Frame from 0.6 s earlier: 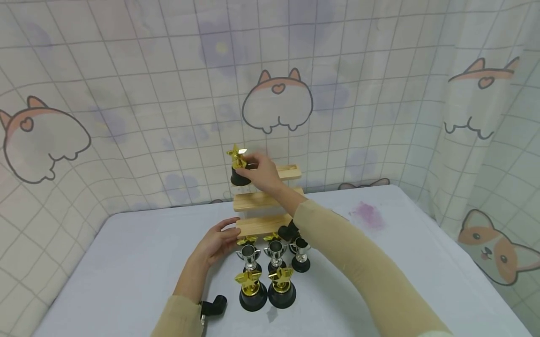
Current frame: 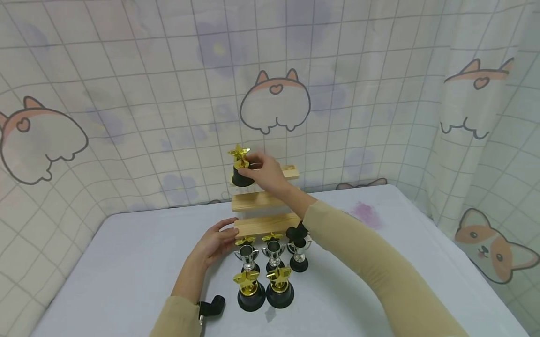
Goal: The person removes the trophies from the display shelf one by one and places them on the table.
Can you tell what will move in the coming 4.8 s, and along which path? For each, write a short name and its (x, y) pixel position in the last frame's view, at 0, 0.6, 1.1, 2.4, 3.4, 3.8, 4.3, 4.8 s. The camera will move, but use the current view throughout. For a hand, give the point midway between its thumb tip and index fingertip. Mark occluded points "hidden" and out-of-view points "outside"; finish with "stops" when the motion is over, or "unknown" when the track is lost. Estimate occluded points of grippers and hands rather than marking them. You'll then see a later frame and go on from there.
gold star trophy with black base: (241, 168) (249, 174) (257, 179) (279, 195) (293, 206) (299, 210) (304, 215) (308, 225)
right hand: (242, 165) (249, 172) (257, 176) (279, 192) (292, 202) (297, 206) (303, 210) (306, 219)

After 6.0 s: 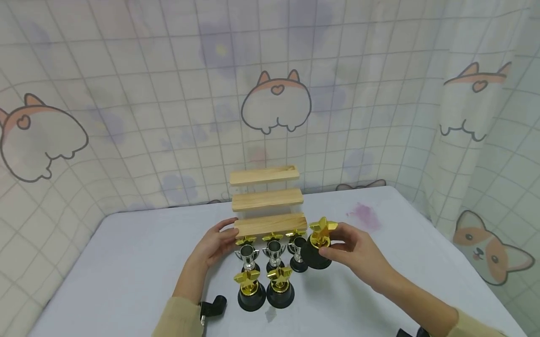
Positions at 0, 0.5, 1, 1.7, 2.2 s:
gold star trophy with black base: (319, 245) (319, 257) (316, 269) (312, 278) (309, 283)
right hand: (317, 239) (317, 248) (314, 260) (309, 268) (307, 274)

